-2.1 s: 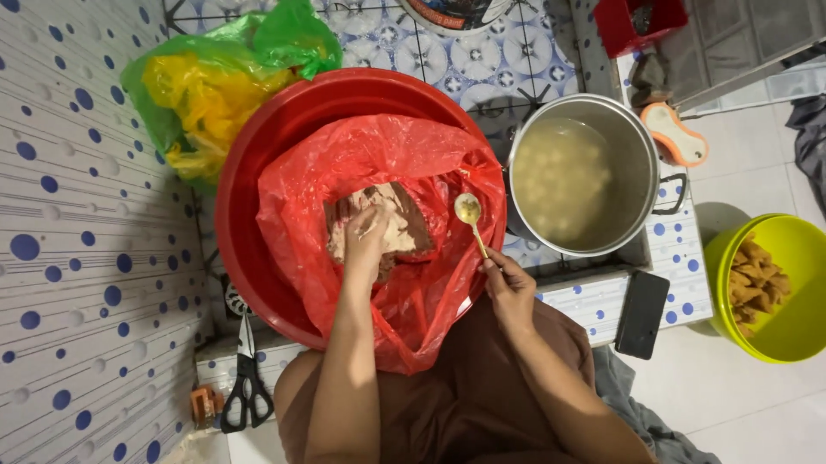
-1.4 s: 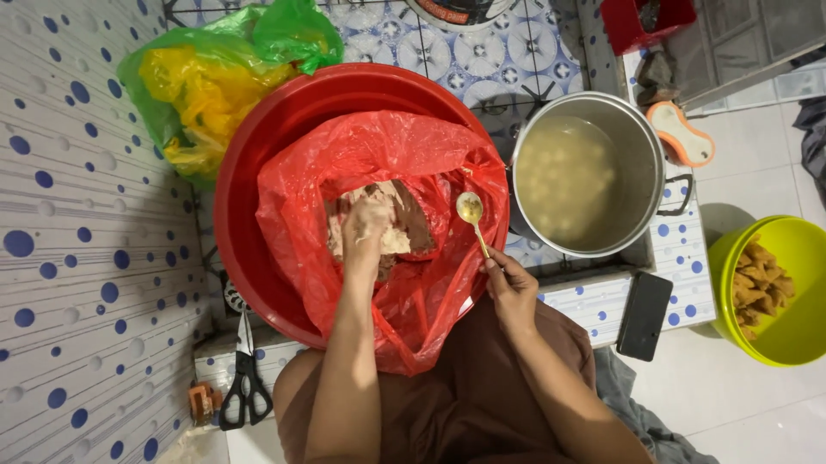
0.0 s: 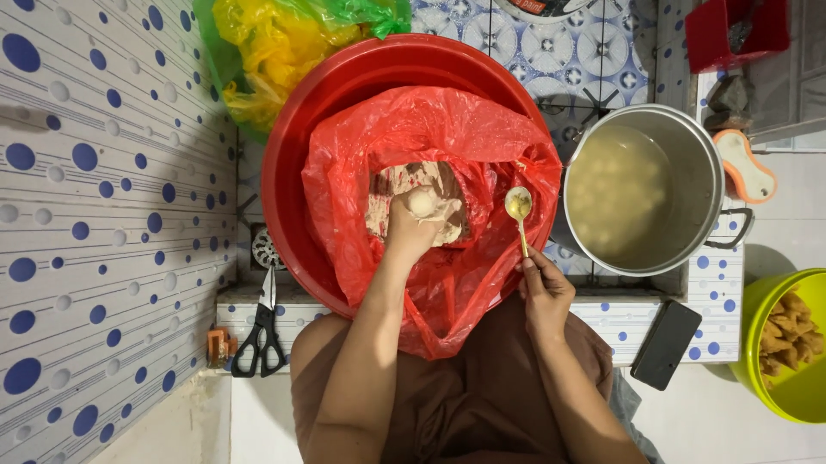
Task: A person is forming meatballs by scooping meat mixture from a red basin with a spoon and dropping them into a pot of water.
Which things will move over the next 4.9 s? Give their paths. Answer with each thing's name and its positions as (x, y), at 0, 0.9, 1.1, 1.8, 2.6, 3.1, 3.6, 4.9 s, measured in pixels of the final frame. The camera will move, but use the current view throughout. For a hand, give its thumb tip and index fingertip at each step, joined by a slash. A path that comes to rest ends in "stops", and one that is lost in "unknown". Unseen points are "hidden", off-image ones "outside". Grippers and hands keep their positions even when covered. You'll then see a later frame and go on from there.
gold metal spoon: (521, 226) (522, 224) (520, 224) (521, 225) (475, 204) (458, 217) (501, 224) (543, 240)
pale raw meatball: (421, 201) (425, 202) (428, 199) (428, 200) (431, 203) (430, 201) (485, 204) hidden
left hand: (457, 213)/(442, 207) (457, 210)/(444, 204) (454, 199)/(448, 198) (468, 205)/(446, 207) (468, 213)/(449, 209) (451, 217)/(441, 206) (441, 209)/(442, 206) (437, 198)/(421, 201)
right hand: (529, 261)/(530, 246) (528, 261)/(530, 246) (528, 260)/(530, 245) (529, 261)/(530, 246) (518, 245)/(499, 229) (494, 254)/(476, 239) (532, 261)/(524, 246) (546, 275)/(538, 269)

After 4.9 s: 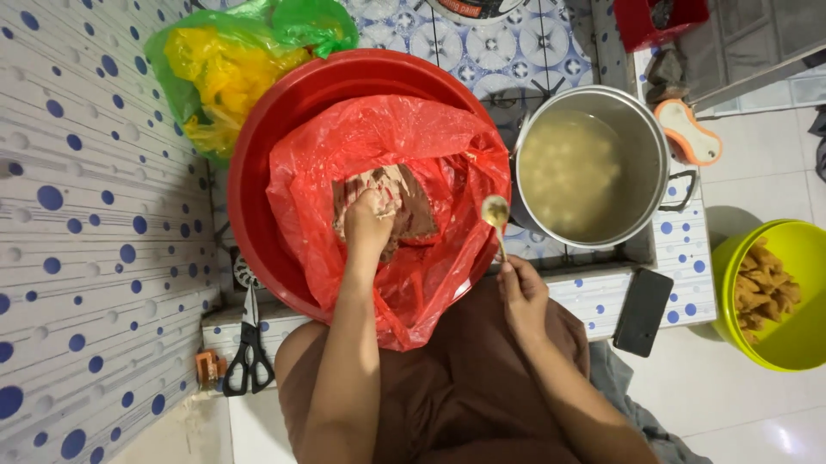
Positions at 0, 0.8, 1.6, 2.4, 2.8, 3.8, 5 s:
pale raw meatball: hidden hidden hidden (367, 195) (376, 199) (384, 200) (387, 201)
left hand: (399, 205)/(384, 211) (394, 216)/(371, 200) (383, 186)/(385, 195) (409, 199)/(386, 191) (413, 196)/(403, 191) (416, 204)/(407, 195) (412, 200)/(401, 201)
right hand: (507, 265)/(499, 260) (503, 255)/(495, 247) stops

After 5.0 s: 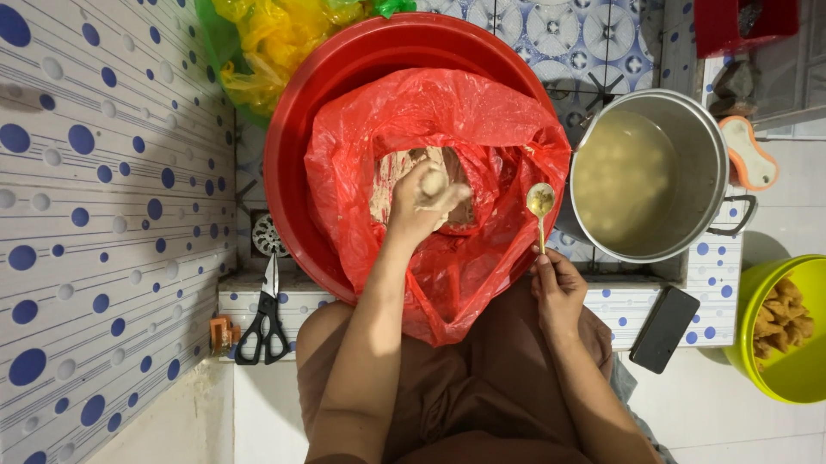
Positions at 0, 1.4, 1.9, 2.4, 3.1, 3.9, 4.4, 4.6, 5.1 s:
gold metal spoon: (541, 222) (522, 196) (501, 184) (476, 187) (469, 209) (641, 192) (652, 190) (642, 181) (482, 225)
pale raw meatball: (432, 183) (433, 184) (437, 181) (438, 186) (446, 194) (632, 174) hidden hidden hidden
left hand: (459, 185)/(447, 185) (464, 189)/(445, 191) (479, 192)/(466, 178) (461, 204)/(452, 193) (452, 195)/(448, 192) (450, 196)/(441, 201) (449, 196)/(438, 202) (452, 189)/(438, 193) (438, 151)/(427, 160)
right hand: (545, 255)/(538, 246) (539, 234)/(534, 226) (532, 222)/(525, 212) (520, 223)/(507, 209) (501, 243)/(490, 233) (651, 222)/(648, 213) (663, 220)/(658, 208) (652, 215)/(650, 208) (513, 255)/(500, 243)

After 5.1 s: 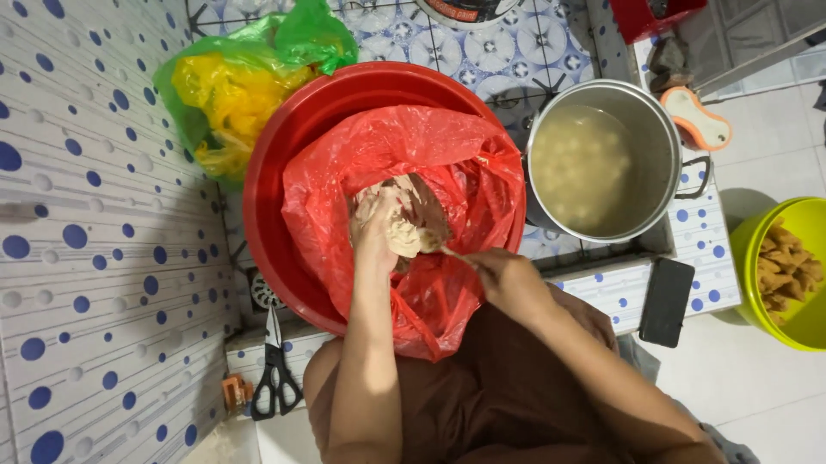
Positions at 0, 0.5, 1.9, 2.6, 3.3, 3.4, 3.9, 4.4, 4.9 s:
gold metal spoon: (447, 250) (457, 235) (583, 198) (514, 222) (491, 230) stops
pale raw meatball: hidden hidden (379, 211) (353, 215) (344, 219) (350, 217) (359, 220) (366, 219) (376, 215)
left hand: (389, 193)/(381, 203) (401, 198)/(399, 195) (416, 209)/(396, 216) (380, 211)/(367, 204) (377, 213)/(361, 198) (381, 216)/(363, 204) (377, 204)/(383, 211) (397, 215)/(381, 219) (412, 216)/(395, 200)
right hand: (481, 271)/(467, 262) (504, 261)/(488, 248) (599, 217)/(594, 207) (527, 261)/(523, 249) (507, 263)/(502, 253) stops

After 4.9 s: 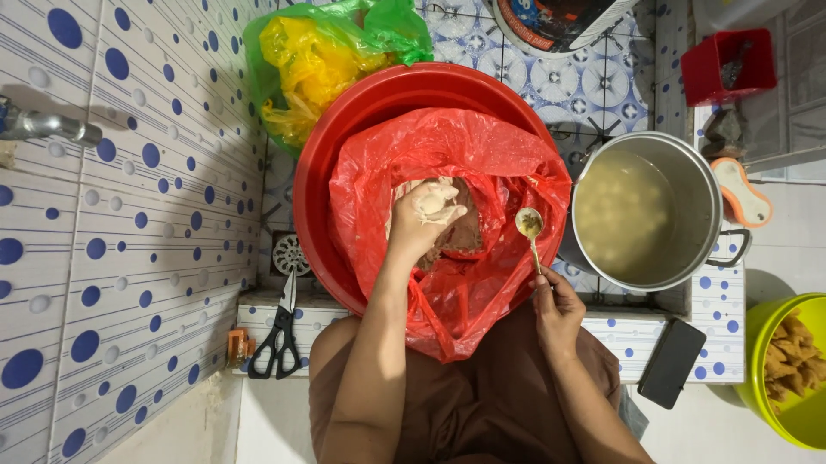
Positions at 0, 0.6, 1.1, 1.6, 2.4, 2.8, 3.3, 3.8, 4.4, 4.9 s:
gold metal spoon: (533, 242) (539, 230) (473, 203) (464, 220) (599, 228) (623, 239) (577, 227) (470, 263) (496, 247) (487, 223)
pale raw meatball: (431, 201) (434, 204) (437, 205) (436, 204) (589, 205) (611, 227) hidden hidden hidden hidden
left hand: (466, 210)/(452, 191) (463, 202)/(456, 194) (467, 213)/(454, 207) (453, 221)/(444, 206) (452, 217)/(442, 219) (449, 218)/(440, 223) (464, 209)/(447, 212) (438, 180)/(444, 188) (447, 185)/(444, 182) (451, 196)/(441, 192)
right hand: (542, 278)/(540, 266) (549, 267)/(546, 256) (509, 240)/(496, 228) (493, 253)/(481, 241) (615, 261)/(613, 252) (637, 267)/(633, 259) (597, 263)/(595, 255) (503, 286)/(493, 277) (525, 278)/(515, 265) (502, 257)/(498, 245)

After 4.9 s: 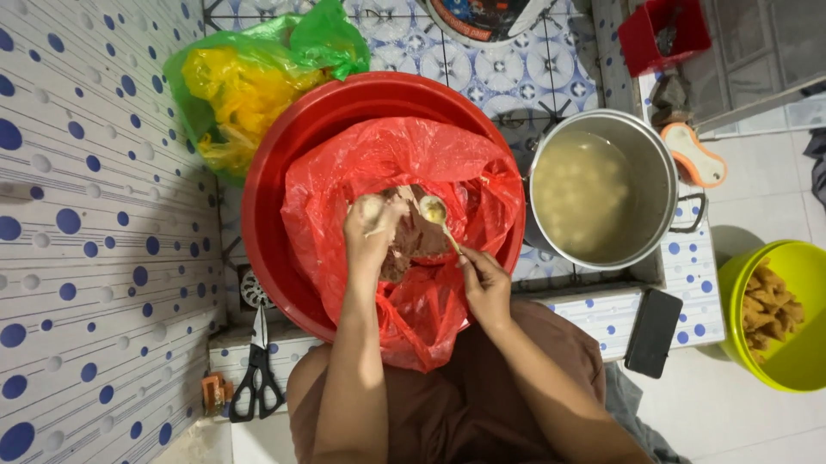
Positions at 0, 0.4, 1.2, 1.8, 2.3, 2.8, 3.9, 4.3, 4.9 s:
pale raw meatball: (370, 208) (381, 214) (390, 218) (389, 219) (390, 221) (394, 219) (387, 222) (391, 219) (401, 225)
left hand: (403, 205)/(392, 203) (414, 207)/(403, 202) (430, 220)/(411, 204) (413, 209)/(414, 209) (423, 220)/(409, 221) (430, 219)/(408, 206) (422, 216)/(405, 224) (431, 222)/(414, 208) (436, 239)/(410, 220)

